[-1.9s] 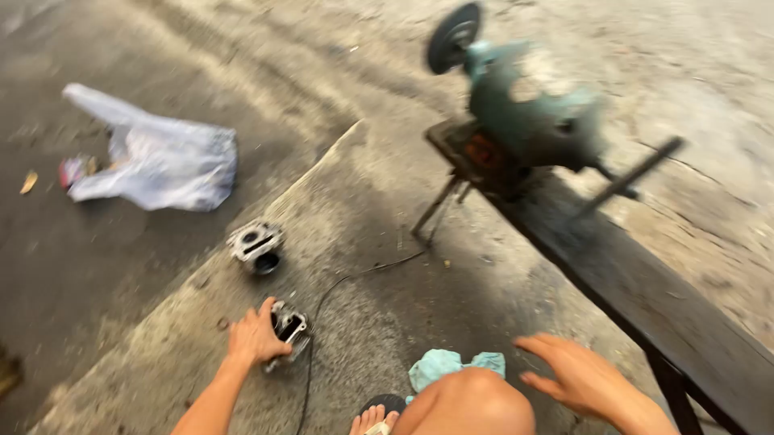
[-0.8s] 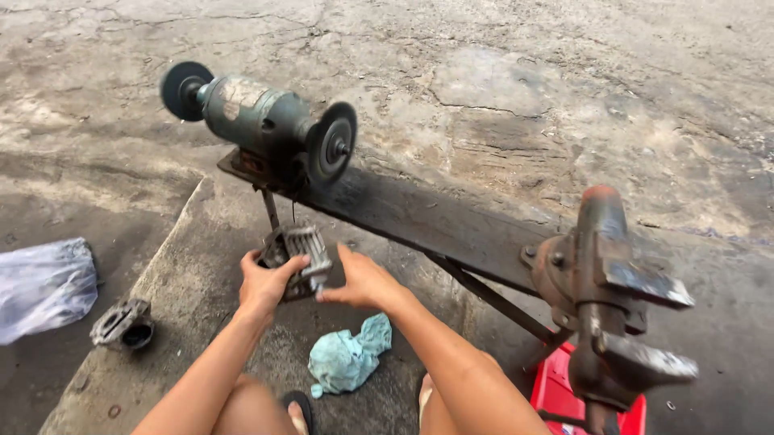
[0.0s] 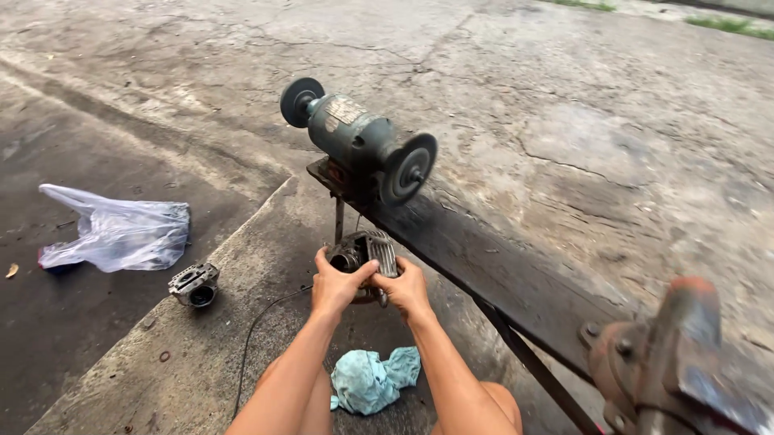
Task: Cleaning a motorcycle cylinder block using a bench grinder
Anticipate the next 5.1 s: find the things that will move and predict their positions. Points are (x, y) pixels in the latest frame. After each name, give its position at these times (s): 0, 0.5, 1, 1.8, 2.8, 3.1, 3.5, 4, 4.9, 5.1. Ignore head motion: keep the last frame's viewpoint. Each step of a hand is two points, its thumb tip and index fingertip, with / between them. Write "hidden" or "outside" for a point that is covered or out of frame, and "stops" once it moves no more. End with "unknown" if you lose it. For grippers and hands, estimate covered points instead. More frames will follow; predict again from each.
finned metal motorcycle cylinder block: (362, 262) (347, 261) (359, 240) (360, 238) (363, 237) (367, 241) (364, 239) stops
left hand: (377, 263)/(326, 249) (318, 246)/(332, 252) (360, 236)/(344, 246) (367, 227)/(347, 238) (368, 227)/(350, 239) (375, 228)/(355, 240) (366, 228)/(351, 242) (361, 230)/(349, 247) (349, 237)/(346, 246) (350, 237)/(343, 246)
right hand: (370, 275)/(381, 266) (374, 266)/(378, 272) (404, 231)/(382, 245) (393, 239)/(375, 245) (397, 243)/(376, 250) (394, 249)/(374, 252) (398, 243)/(380, 252) (401, 240)/(386, 252) (401, 247)/(381, 246) (398, 244)/(379, 243)

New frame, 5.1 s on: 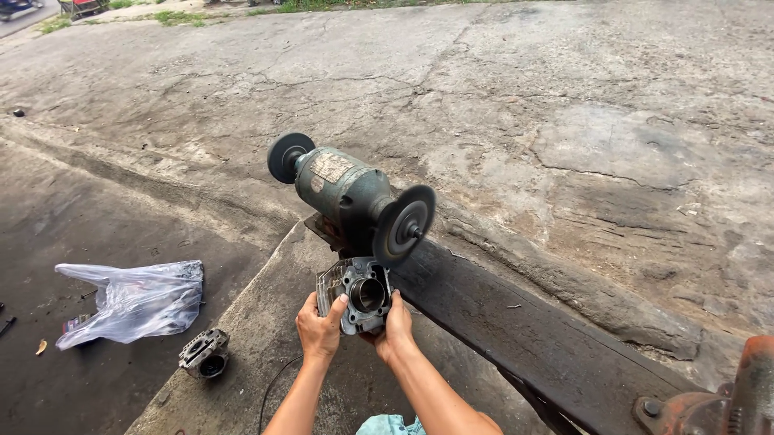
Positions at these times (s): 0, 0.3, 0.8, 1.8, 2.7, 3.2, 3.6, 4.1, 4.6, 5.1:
finned metal motorcycle cylinder block: (356, 294) (359, 297) (360, 291) (369, 292) (356, 320) (369, 304) (373, 297) (377, 299) (372, 297) (372, 294)
left hand: (342, 297)/(337, 305) (352, 297)/(340, 304) (355, 294)/(343, 299) (369, 283)/(353, 299) (330, 301)/(336, 308) (336, 286)/(345, 288) (343, 279)/(356, 281) (347, 272)/(351, 283) (339, 278)/(359, 286) (341, 278)/(360, 285)
right hand: (399, 292)/(379, 293) (398, 301)/(378, 301) (401, 291)/(380, 293) (407, 290)/(392, 300) (410, 289)/(372, 291) (408, 292)/(385, 295) (407, 284)/(390, 292) (406, 276)/(403, 292) (402, 279)/(385, 288) (405, 276)/(389, 287)

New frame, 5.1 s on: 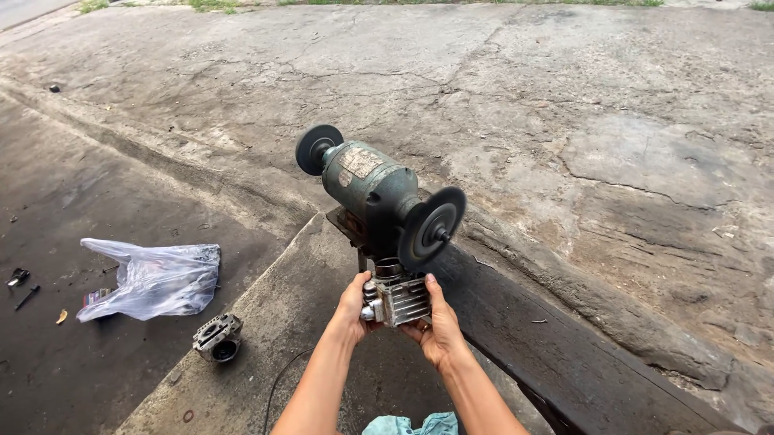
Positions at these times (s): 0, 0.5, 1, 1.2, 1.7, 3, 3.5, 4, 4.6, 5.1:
left hand: (364, 274)/(382, 282) (369, 274)/(372, 266) (398, 276)/(370, 255) (397, 281)/(367, 254) (398, 290)/(381, 250) (386, 308)/(374, 258) (392, 295)/(356, 262) (406, 287)/(369, 252) (393, 291)/(363, 251) (397, 289)/(369, 253)
right hand: (432, 279)/(412, 289) (442, 290)/(413, 290) (429, 281)/(396, 288) (427, 271)/(396, 287) (416, 295)/(387, 300) (432, 293)/(402, 298) (426, 300)/(395, 297) (421, 303)/(392, 303) (426, 301)/(393, 296) (424, 312)/(389, 303)

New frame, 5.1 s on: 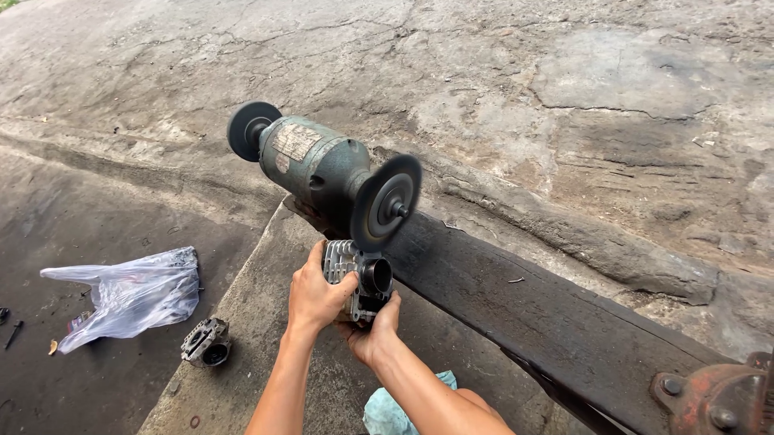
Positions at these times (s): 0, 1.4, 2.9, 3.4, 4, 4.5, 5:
finned metal motorcycle cylinder block: (357, 280) (333, 286) (339, 279) (325, 297) (339, 297) (342, 300) (349, 290)
left hand: (352, 278)/(319, 245) (333, 279)/(301, 274) (354, 270)/(316, 257) (298, 296)/(296, 283) (335, 288)/(314, 272) (313, 262)/(312, 268) (352, 311)/(317, 254)
right hand: (393, 292)/(355, 290) (381, 275)/(360, 277) (378, 284)/(359, 287) (379, 279)/(357, 277) (385, 261)/(368, 266) (377, 267)/(365, 276) (384, 268)/(376, 275)

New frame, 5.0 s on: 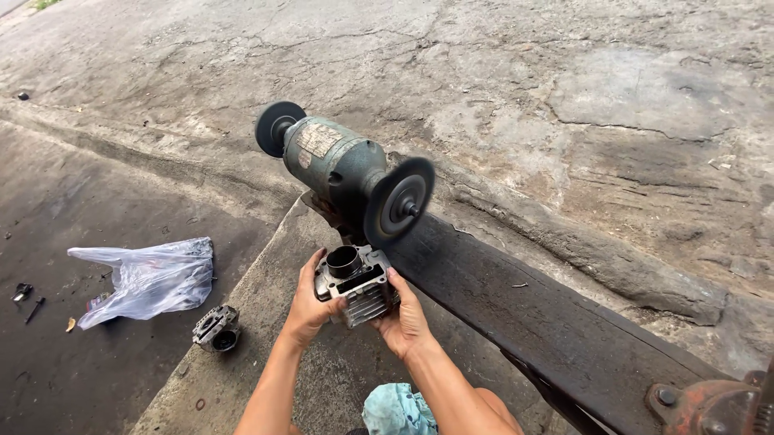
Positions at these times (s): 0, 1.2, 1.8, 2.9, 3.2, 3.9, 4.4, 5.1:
finned metal motorcycle cylinder block: (356, 285) (357, 270) (362, 264) (370, 276) (356, 267) (357, 265) (323, 273) (331, 294)
left hand: (357, 305)/(327, 249) (341, 282)/(329, 237) (359, 268)/(329, 232) (352, 279)/(337, 233) (323, 276)/(330, 237) (331, 264)/(324, 238) (333, 315)/(278, 242) (284, 290)/(297, 261)
right hand: (391, 265)/(382, 272) (368, 280)/(375, 275) (369, 266)/(384, 265) (371, 291)/(381, 284) (356, 294)/(391, 262) (364, 282)/(395, 262) (361, 297)/(340, 284) (356, 316)/(356, 269)

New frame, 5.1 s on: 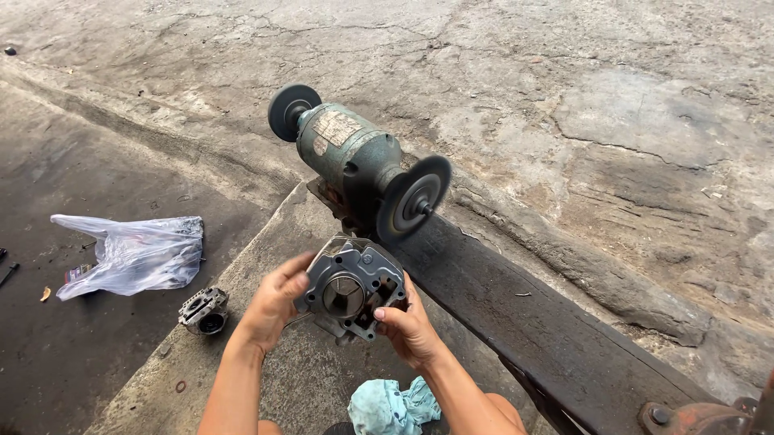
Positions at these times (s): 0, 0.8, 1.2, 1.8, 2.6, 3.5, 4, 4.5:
finned metal motorcycle cylinder block: (351, 289) (343, 265) (356, 284) (356, 263) (362, 258) (350, 278) (365, 269) (365, 262)
left hand: (308, 280)/(315, 252) (317, 269)/(306, 259) (353, 272)/(320, 269) (372, 278)/(334, 251) (376, 271)/(342, 238) (309, 253)/(328, 254) (338, 236)/(348, 254) (339, 230)/(345, 250)
right hand: (378, 314)/(376, 266) (363, 301)/(350, 276) (406, 281)/(369, 277) (399, 275)/(357, 279) (400, 272)/(359, 273) (395, 276)/(354, 271) (394, 267)/(357, 279) (399, 266)/(365, 271)

